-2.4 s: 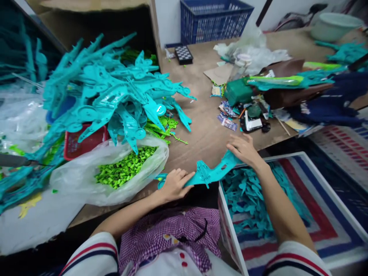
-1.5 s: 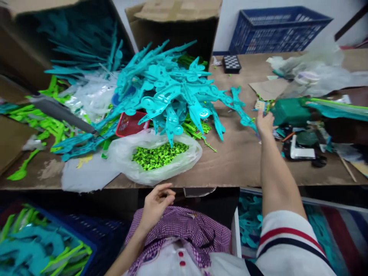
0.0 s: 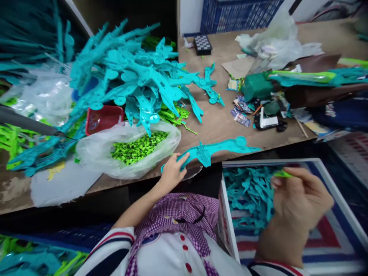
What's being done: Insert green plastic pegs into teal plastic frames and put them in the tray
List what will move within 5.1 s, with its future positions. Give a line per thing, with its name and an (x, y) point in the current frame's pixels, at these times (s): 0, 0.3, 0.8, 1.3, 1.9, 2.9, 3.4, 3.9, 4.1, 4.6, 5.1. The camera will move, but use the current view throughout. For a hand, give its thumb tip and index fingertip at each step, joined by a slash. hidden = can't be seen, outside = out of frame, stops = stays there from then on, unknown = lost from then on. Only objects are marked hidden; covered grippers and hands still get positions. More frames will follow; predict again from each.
teal plastic frame: (204, 153) (199, 149) (199, 148) (199, 150) (199, 149) (199, 150) (199, 150) (202, 149) (195, 148) (188, 151) (203, 145)
small green peg: (282, 175) (237, 141) (235, 141) (237, 144) (234, 145) (235, 147) (234, 147) (233, 142) stops
left hand: (183, 164)/(188, 151) (186, 159)/(185, 150) (185, 158)/(186, 150) (185, 159)/(186, 150) (185, 159)/(186, 150) (185, 159)/(187, 151) (185, 159)/(187, 150) (182, 165)/(182, 155) (161, 186)/(163, 178) (173, 169)/(171, 159) (181, 166)/(178, 156)
right hand: (275, 160)/(273, 159) (237, 140)/(236, 140) (234, 143)/(232, 143) (235, 144)/(233, 143) (234, 147)/(231, 146) (233, 148)/(232, 147) (235, 150)/(233, 146) (162, 143)/(157, 136) (151, 141)/(155, 141) (168, 143)/(168, 141) (184, 149)/(184, 149)

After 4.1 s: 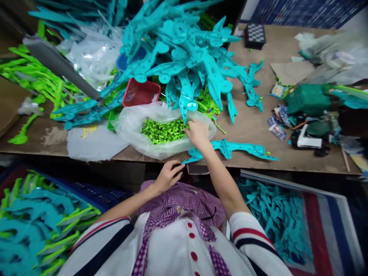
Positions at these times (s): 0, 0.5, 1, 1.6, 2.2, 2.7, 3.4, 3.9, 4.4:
teal plastic frame: (227, 149) (216, 150) (234, 148) (232, 149) (236, 150) (243, 152) (279, 67) (280, 60) (280, 60)
teal plastic frame: (201, 61) (201, 61) (201, 61) (201, 61) (201, 61) (201, 61) (201, 61) (214, 59) (284, 78)
small green peg: (268, 153) (268, 153) (268, 153) (268, 153) (268, 153) (203, 144) hidden hidden hidden
left hand: (180, 175)/(184, 168) (195, 163)/(194, 152) (203, 162)/(201, 151) (203, 162)/(201, 152) (200, 165)/(201, 153) (192, 152)/(204, 146) (179, 158)/(187, 154) (166, 161)/(172, 155) (196, 114)/(196, 106)
right hand: (183, 129)/(185, 131) (206, 136)/(203, 135) (211, 146)/(211, 147) (205, 155)/(205, 155) (216, 160)/(217, 149) (276, 180)/(270, 171) (271, 92)/(281, 87) (225, 70)/(227, 71) (257, 148)/(268, 141)

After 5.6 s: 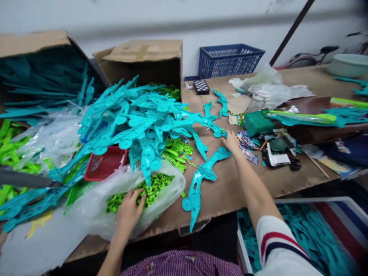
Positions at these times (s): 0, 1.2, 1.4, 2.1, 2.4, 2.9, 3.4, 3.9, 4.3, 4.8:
teal plastic frame: (223, 103) (224, 103) (223, 113) (222, 119) stops
small green peg: hidden hidden hidden (167, 232) (210, 195) (197, 206) (198, 209) stops
right hand: (223, 138)/(226, 131) (215, 122)/(215, 121) (217, 131)/(216, 133) (165, 245)/(158, 235) (209, 202)/(206, 198) (196, 209)/(196, 204) (198, 211)/(196, 210) (198, 213)/(197, 210) (198, 211)/(197, 209) (196, 213)/(194, 211)

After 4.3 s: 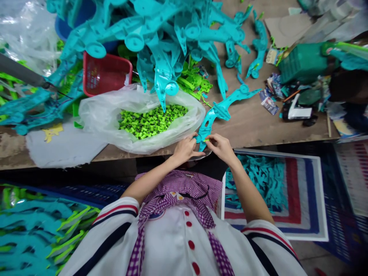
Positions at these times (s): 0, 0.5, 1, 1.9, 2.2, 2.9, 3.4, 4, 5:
teal plastic frame: (221, 110) (221, 111) (224, 111) (226, 107) (219, 115) (213, 130) (212, 129) (213, 130) (272, 29)
small green peg: (206, 140) (205, 142) (202, 138) (196, 129) (196, 129) (196, 129) (196, 129) (196, 129) hidden
small green peg: hidden hidden (197, 139) (257, 138) (245, 156) (249, 114) (247, 117) (245, 117) hidden
left hand: (204, 153)/(195, 149) (204, 154)/(197, 147) (197, 130)/(208, 140) (242, 115)/(238, 109) (228, 123)/(227, 111) (218, 139)/(225, 128) (219, 139)/(222, 127) (218, 143)/(222, 133) (137, 129)/(142, 120)
right hand: (207, 141)/(205, 140) (204, 143)/(202, 142) (204, 142)/(199, 137) (257, 140)/(254, 135) (250, 155)/(247, 152) (250, 113)/(247, 113) (246, 119)/(243, 118) (242, 127)/(248, 112) (255, 61)/(261, 55)

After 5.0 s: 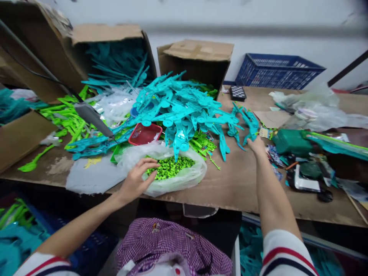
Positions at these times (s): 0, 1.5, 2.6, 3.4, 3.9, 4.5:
teal plastic frame: hidden (234, 194) (224, 192) (224, 192) (223, 191) (222, 188)
left hand: (155, 171)/(161, 166) (173, 173)/(174, 161) (169, 163)/(167, 158) (165, 160)/(163, 162) (187, 197)/(187, 187) (189, 198)/(188, 191)
right hand: (247, 136)/(252, 133) (229, 191)/(226, 194) (181, 184)/(182, 183) (180, 171)/(180, 165) (193, 190)/(193, 189) (188, 188)/(188, 189)

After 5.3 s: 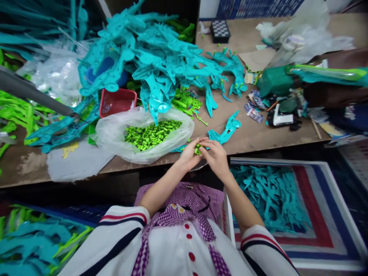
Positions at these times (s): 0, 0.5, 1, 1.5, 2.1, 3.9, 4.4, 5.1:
teal plastic frame: (214, 137) (214, 137) (218, 136) (215, 138) (213, 139) (252, 80) (229, 60) (229, 60)
teal plastic frame: hidden hidden hidden hidden hidden (181, 55) (181, 55) (171, 44)
handful of green pegs: (198, 150) (214, 134) hidden hidden hidden (178, 161) (177, 162) (166, 174)
left hand: (201, 138)/(205, 138) (219, 130)/(220, 123) (207, 140)/(208, 142) (208, 145)/(204, 144) (201, 146)/(199, 150) (183, 153)/(187, 150) (179, 153)/(181, 159) (169, 167)/(173, 168)
right hand: (200, 149)/(197, 145) (224, 120)/(220, 124) (207, 120)/(204, 121) (194, 121)/(190, 118) (240, 121)/(238, 120) (250, 102)/(260, 100) (200, 121)/(197, 122) (175, 45)/(183, 50)

